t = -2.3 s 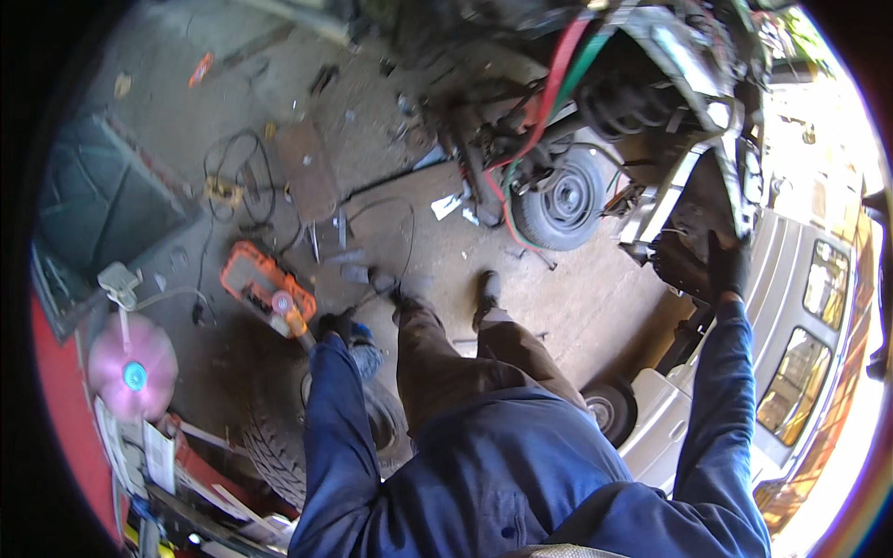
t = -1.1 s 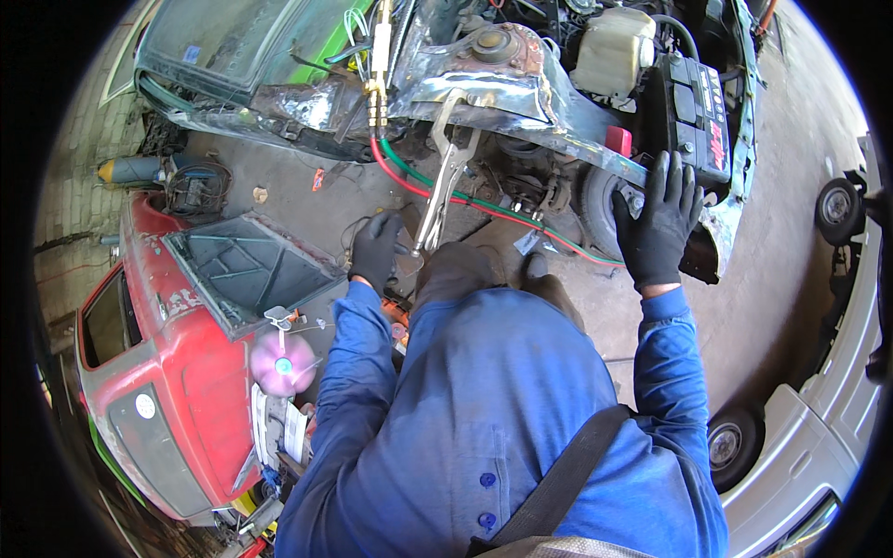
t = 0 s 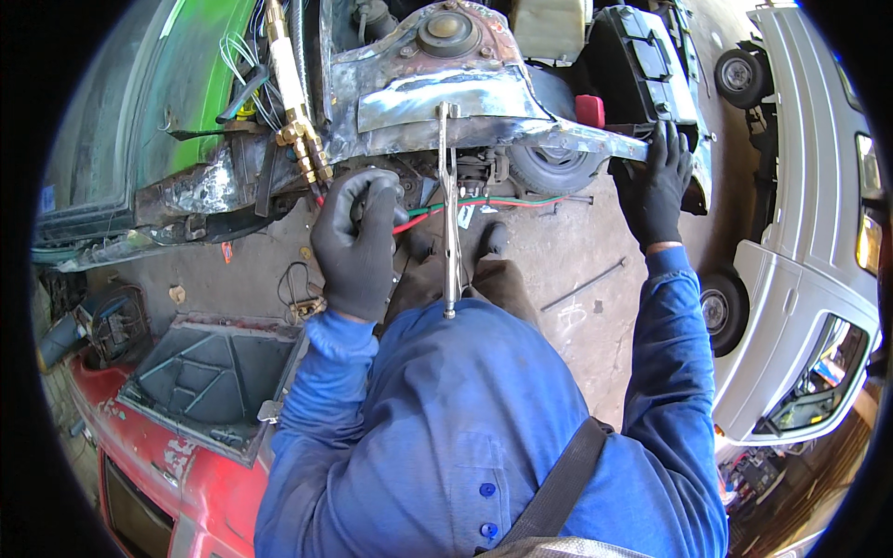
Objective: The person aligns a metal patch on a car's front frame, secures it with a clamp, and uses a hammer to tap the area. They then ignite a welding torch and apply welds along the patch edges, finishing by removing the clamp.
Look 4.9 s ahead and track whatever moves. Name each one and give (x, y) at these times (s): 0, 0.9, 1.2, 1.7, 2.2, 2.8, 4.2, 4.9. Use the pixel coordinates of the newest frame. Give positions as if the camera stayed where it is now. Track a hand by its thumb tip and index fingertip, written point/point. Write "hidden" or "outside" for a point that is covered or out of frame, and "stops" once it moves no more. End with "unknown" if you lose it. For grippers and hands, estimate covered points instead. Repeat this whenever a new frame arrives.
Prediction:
left hand: (386, 186)/(394, 175) (494, 129)/(466, 108) (472, 112)/(454, 108) (479, 117)/(452, 114) (495, 135)/(461, 115) (502, 132)/(467, 111) (518, 233)/(506, 179) (487, 171)/(470, 118)
right hand: (619, 158)/(660, 121) (598, 156)/(631, 114) (595, 155)/(629, 113) (598, 155)/(631, 113) (596, 155)/(631, 114) (598, 155)/(631, 113) (618, 170)/(641, 116) (616, 180)/(631, 122)

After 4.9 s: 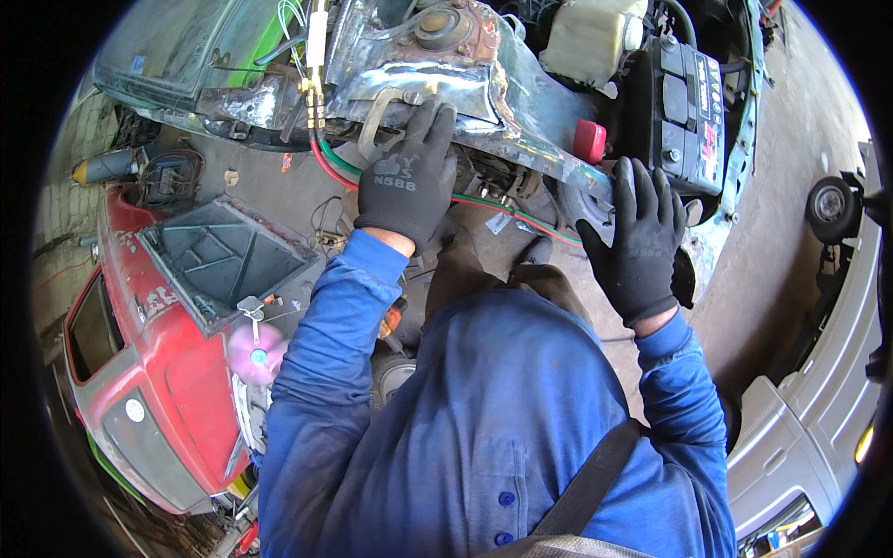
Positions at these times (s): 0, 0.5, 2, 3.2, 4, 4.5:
left hand: (447, 164)/(442, 109) (432, 125)/(465, 134) (431, 116)/(477, 131) (443, 124)/(479, 127) (435, 267)/(468, 257) (349, 204)/(371, 196)
right hand: (592, 222)/(622, 159) (592, 225)/(624, 163) (593, 227)/(626, 166) (593, 224)/(627, 163) (601, 216)/(632, 160) (444, 260)/(477, 199)

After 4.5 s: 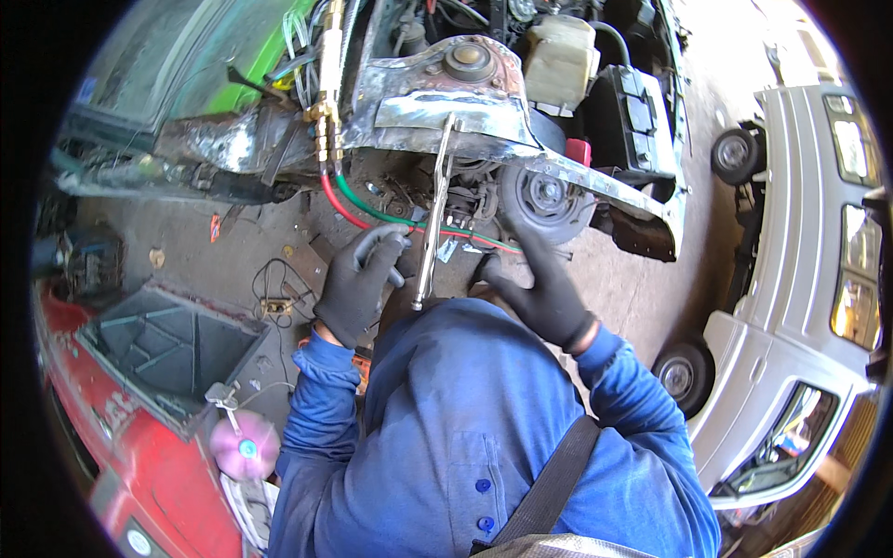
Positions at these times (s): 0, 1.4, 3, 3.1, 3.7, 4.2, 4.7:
metal locking C-clamp pliers: (437, 209) (425, 208) (486, 217) (483, 217) (480, 202) stops
left hand: (395, 237)/(403, 229) (437, 242)/(438, 238) (487, 256)/(478, 230) (485, 258)/(478, 231) (479, 244)/(479, 237) stops
right hand: (494, 274)/(516, 214) (417, 261)/(408, 258) (456, 285)/(461, 250) (456, 284)/(461, 250) (446, 264)/(483, 213) (444, 268)/(479, 215) (447, 265)/(484, 220)

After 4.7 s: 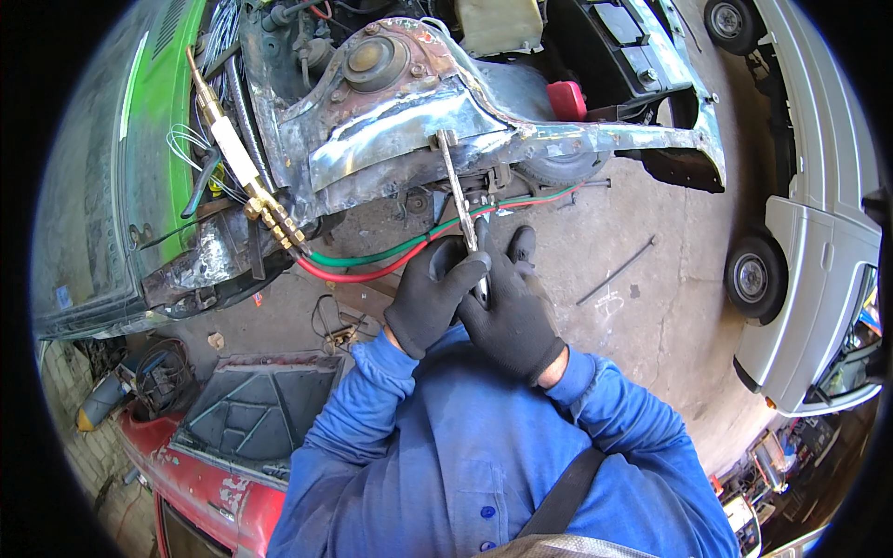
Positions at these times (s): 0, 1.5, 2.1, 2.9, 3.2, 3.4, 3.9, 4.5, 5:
metal locking C-clamp pliers: (465, 219) (474, 210) (483, 218) (473, 223) (472, 224) (475, 247) stops
small orange lighter: hidden (423, 224) (421, 225) (413, 224) (413, 224) (411, 229) (431, 406) (530, 209) (536, 209)
left hand: (482, 262)/(484, 244) (425, 191)/(406, 146) (417, 183)/(402, 148) (383, 160)/(418, 148) (376, 153)/(413, 138) (375, 155)/(419, 146) (363, 368)/(410, 301) (453, 167)/(479, 150) (467, 165)/(496, 156)
right hand: (462, 298)/(485, 227) (473, 296)/(484, 233) (483, 294)/(487, 247) (468, 292)/(491, 230) (464, 290)/(493, 225) (491, 285)/(514, 220) (655, 164)/(668, 109) (634, 168)/(622, 107) (639, 179)/(624, 110)

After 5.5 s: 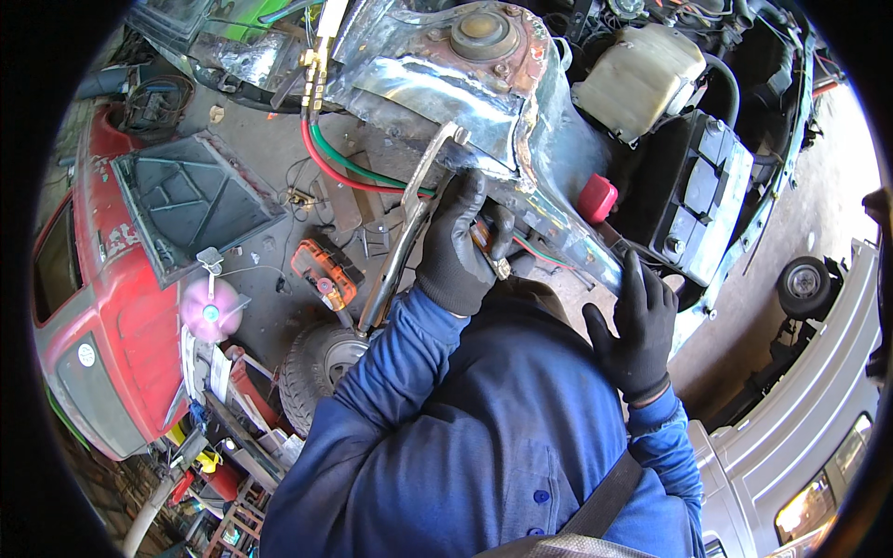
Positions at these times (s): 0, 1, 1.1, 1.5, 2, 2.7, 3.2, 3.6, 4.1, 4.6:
steel pick hammer: hidden hidden hidden hidden hidden hidden hidden outside (487, 36) (638, 193)
small orange lighter: (488, 247) (493, 306) hidden hidden hidden hidden hidden hidden hidden hidden
brass welding torch with red and green hoses: (331, 21) (331, 21) (331, 21) (331, 21) (331, 21) (328, 10) (326, 14) (315, 10) outside outside
left hand: (471, 175)/(496, 179) (519, 243)/(535, 230) (525, 288)/(539, 269) (375, 397)/(430, 327) (265, 149)/(290, 137) (340, 79)/(322, 56) (345, 61)/(328, 46) (336, 73)/(316, 60) (352, 56)/(333, 39) (354, 34)/(343, 13)
right hand: (591, 311)/(632, 252) (592, 297)/(634, 244) (593, 297)/(634, 245) (608, 291)/(643, 249) (542, 219)/(542, 199) outside outside outside outside (621, 184)/(638, 164)

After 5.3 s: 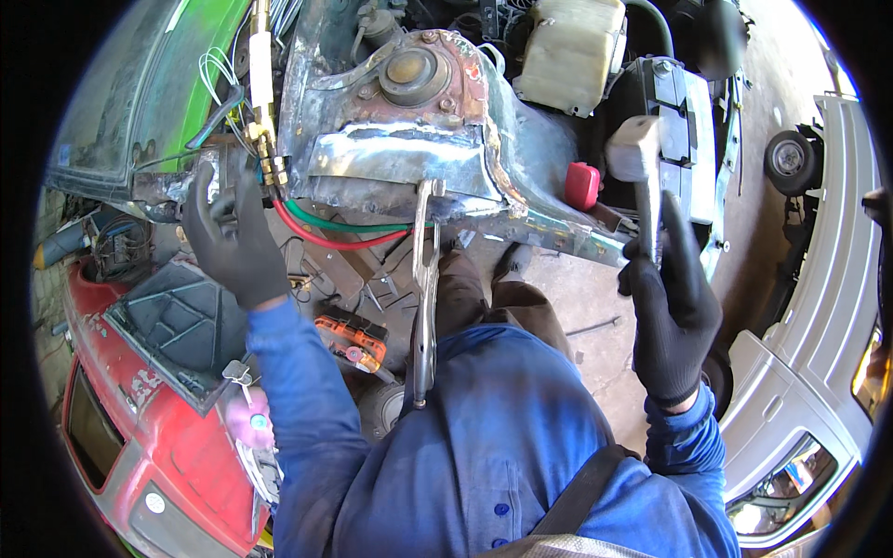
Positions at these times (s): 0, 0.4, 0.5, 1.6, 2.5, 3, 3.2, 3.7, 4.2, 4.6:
steel pick hammer: (649, 209) (577, 209) (541, 204) (526, 198) (529, 198) (567, 203) (579, 220) (590, 232) (560, 228) (589, 228)
left hand: (250, 178)/(212, 166) (383, 269)/(355, 223) (429, 293)/(389, 234) (282, 181)/(270, 177) (279, 183)/(268, 174) (285, 234)/(282, 224) (368, 254)/(391, 247) (403, 234)/(427, 226) (456, 219)/(483, 225) (519, 240)/(512, 215)
right hand: (646, 262)/(664, 202) (578, 261)/(596, 185) (545, 256)/(564, 182) (543, 254)/(552, 176) (544, 245)/(558, 167) (561, 252)/(581, 186) (579, 252)/(597, 187) (592, 246)/(594, 194) (561, 240)/(576, 187) (585, 237)/(599, 194)

